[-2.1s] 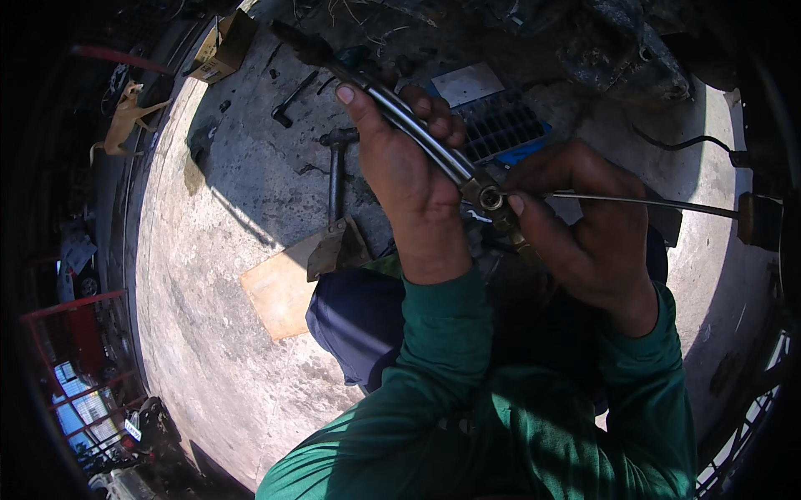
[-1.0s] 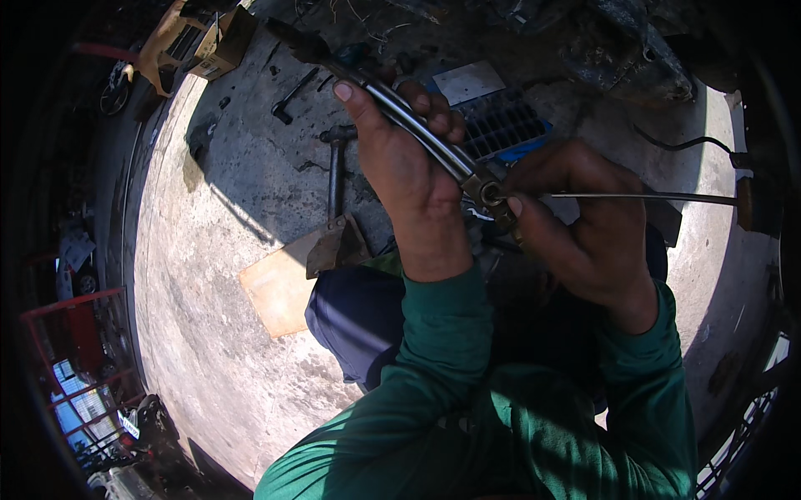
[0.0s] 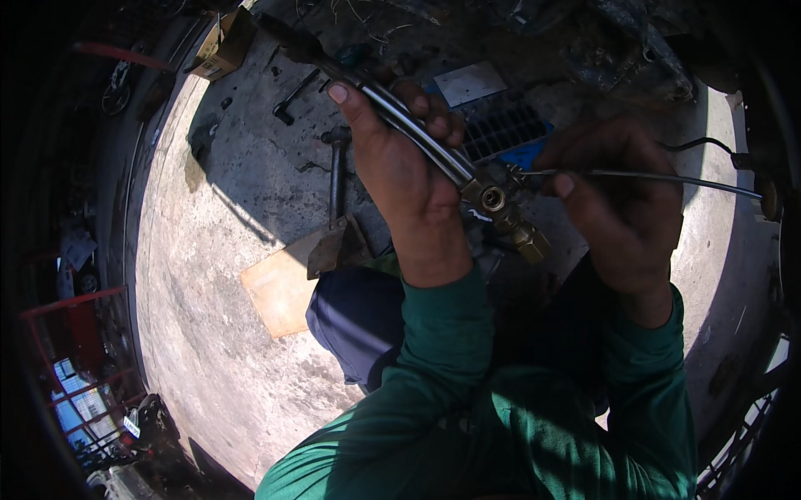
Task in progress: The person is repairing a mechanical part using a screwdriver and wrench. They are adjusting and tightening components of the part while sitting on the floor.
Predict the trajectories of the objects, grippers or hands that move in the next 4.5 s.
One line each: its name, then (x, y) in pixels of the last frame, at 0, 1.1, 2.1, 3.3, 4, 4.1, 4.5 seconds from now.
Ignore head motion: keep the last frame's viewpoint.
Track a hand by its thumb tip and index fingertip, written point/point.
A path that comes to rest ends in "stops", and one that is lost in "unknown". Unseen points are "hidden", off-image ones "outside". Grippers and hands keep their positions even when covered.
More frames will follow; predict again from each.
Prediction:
long screwdriver with black and orange handle: (701, 182) (682, 263) (682, 260) (680, 259) (682, 244) stops
right hand: (566, 180)/(570, 163) (539, 213)/(544, 203) (528, 213)/(534, 197) (532, 210)/(536, 197) stops

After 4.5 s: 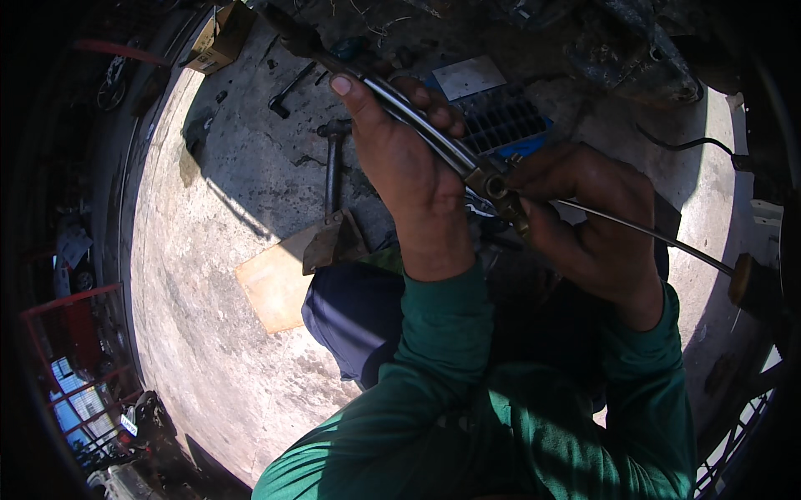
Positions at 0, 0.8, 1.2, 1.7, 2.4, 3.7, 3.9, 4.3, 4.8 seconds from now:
gas cutting torch with brass valve body: (418, 122) (422, 123) (430, 121) (434, 119) (435, 122) (452, 123) (485, 129) (535, 170) (533, 172)
long screwdriver with black and orange handle: (685, 246) (688, 250) (694, 229) (695, 217) (695, 192) (694, 185) (736, 205) (711, 220) (713, 211)
left hand: (327, 86)/(383, 75) (326, 84)/(393, 67) (343, 79)/(404, 71) (349, 74)/(409, 66) (347, 74)/(409, 61) (372, 65)/(431, 57) (410, 70)/(470, 72) (486, 105)/(533, 133) (482, 100)/(528, 134)
right hand: (533, 202)/(538, 193) (534, 201)/(541, 195) (538, 202)/(545, 191) (541, 192)/(549, 183) (539, 196)/(548, 185) (551, 198)/(550, 185) (610, 207)/(615, 190) (654, 252)/(660, 238) (604, 244)/(613, 219)

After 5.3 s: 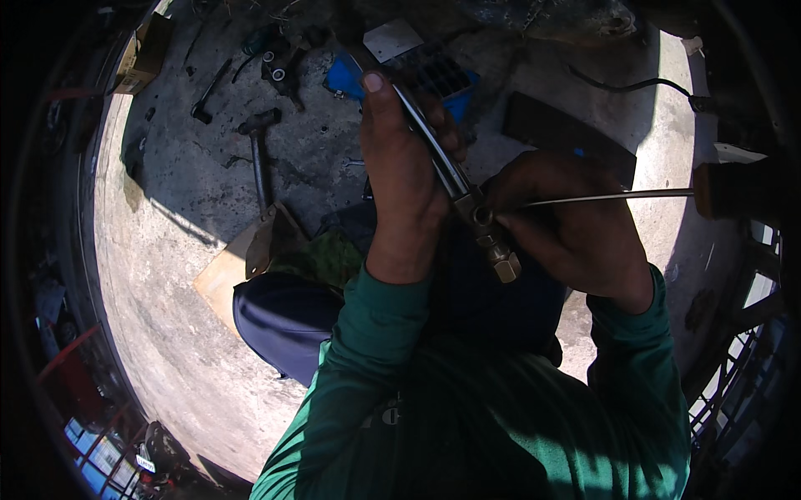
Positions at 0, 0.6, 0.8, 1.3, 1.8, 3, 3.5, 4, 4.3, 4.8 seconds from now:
long screwdriver with black and orange handle: (651, 194) (640, 152) (636, 155) (634, 148) (637, 144) (645, 151) (644, 160) (641, 160) (643, 165) (647, 174)

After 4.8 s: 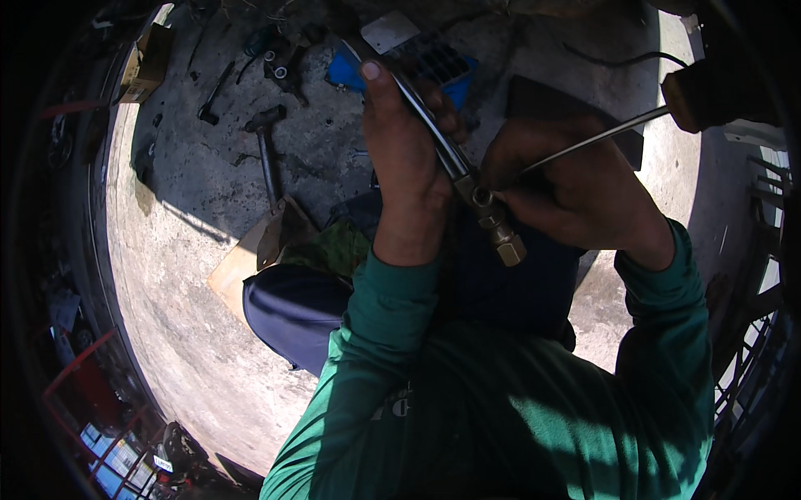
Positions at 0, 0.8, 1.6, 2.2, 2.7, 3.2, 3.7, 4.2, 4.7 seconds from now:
gas cutting torch with brass valve body: (428, 126) (434, 123) (409, 122) (188, 304) (315, 164) (325, 187) (271, 208) (279, 229) (284, 237)
long screwdriver with black and orange handle: (633, 121) (640, 134) (672, 109) (669, 125) (480, 159) (452, 156) stops
left hand: (355, 62)/(414, 68) (361, 62)/(419, 85) (322, 74)/(393, 68) (120, 313)/(122, 197) (269, 155)/(296, 140) (273, 185)/(300, 163) (212, 206)/(232, 185) (231, 232)/(254, 205) (238, 239)/(259, 214)
right hand: (503, 191)/(496, 176) (508, 196)/(502, 181) (555, 166)/(575, 143) (599, 147)/(599, 139) (519, 187)/(514, 180) (476, 142)/(458, 135) (324, 99)/(307, 89) (359, 175)/(348, 180) (354, 186)/(352, 189)

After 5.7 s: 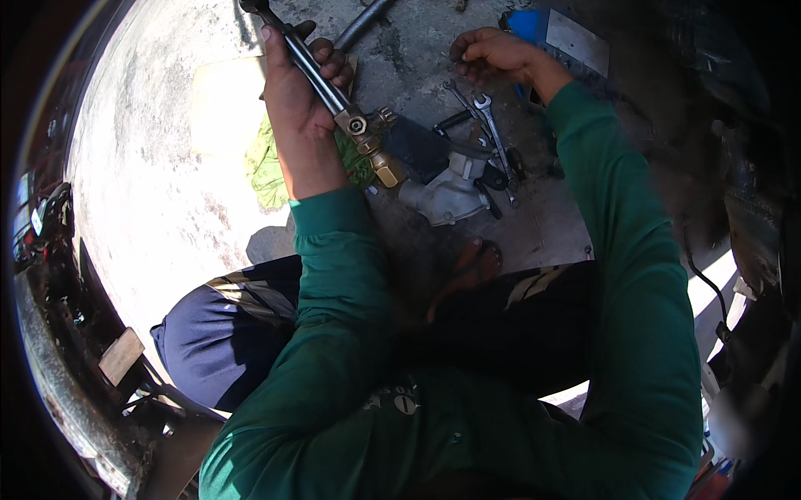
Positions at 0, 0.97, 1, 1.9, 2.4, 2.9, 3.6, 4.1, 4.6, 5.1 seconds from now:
gas cutting torch with brass valve body: (314, 76) (302, 72) (303, 71) (360, 82) (383, 82) (431, 100) (478, 101) (477, 111) (476, 100) (474, 103)
left hand: (261, 32)/(312, 26) (251, 29)/(299, 26) (252, 27)/(300, 24) (367, 32)/(367, 35) (398, 30)/(390, 39) (431, 52)/(433, 62) (483, 69)/(482, 69) (482, 58)/(490, 72) (492, 62)/(492, 70) (490, 78)/(484, 79)
right hand: (463, 56)/(452, 59) (481, 11)/(479, 17) (485, 14)/(482, 20) (503, 203)/(502, 193) (560, 163)/(567, 152) (566, 159)/(569, 152) (565, 146)/(570, 140) (559, 176)/(554, 173) (568, 215)/(565, 210) (593, 229)/(588, 217)

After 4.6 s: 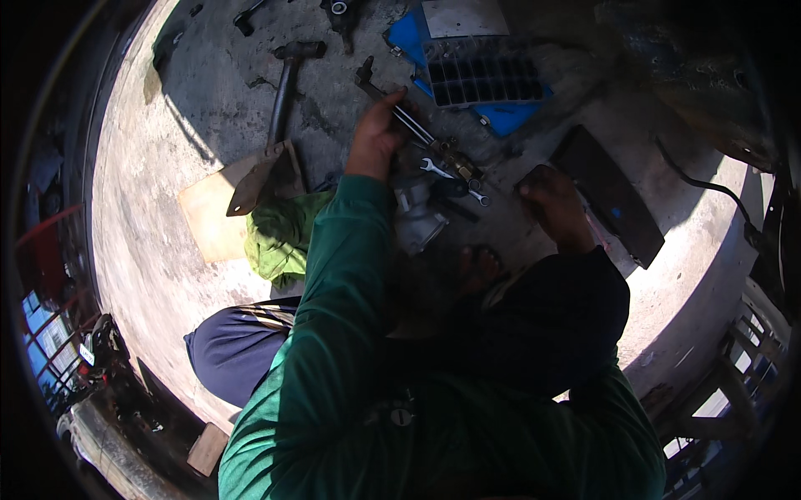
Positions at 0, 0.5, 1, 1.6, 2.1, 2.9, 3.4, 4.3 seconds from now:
small metal valve piece: hidden hidden hidden hidden (437, 33) (433, 15) (429, 21) (427, 19)
left hand: (400, 87)/(405, 93) (411, 99)/(410, 102) (422, 112)/(403, 113) (447, 19)/outside (421, 56)/(427, 30) (404, 31)/outside (405, 27)/outside (405, 31)/(443, 5)
right hand: (525, 189)/(523, 185) (549, 191)/(542, 182) (550, 150)/(543, 144) (492, 45)/(479, 49) (465, 15)/(437, 22) (462, 18)/(450, 11) (457, 43)/(442, 18) (460, 34)/(445, 9)

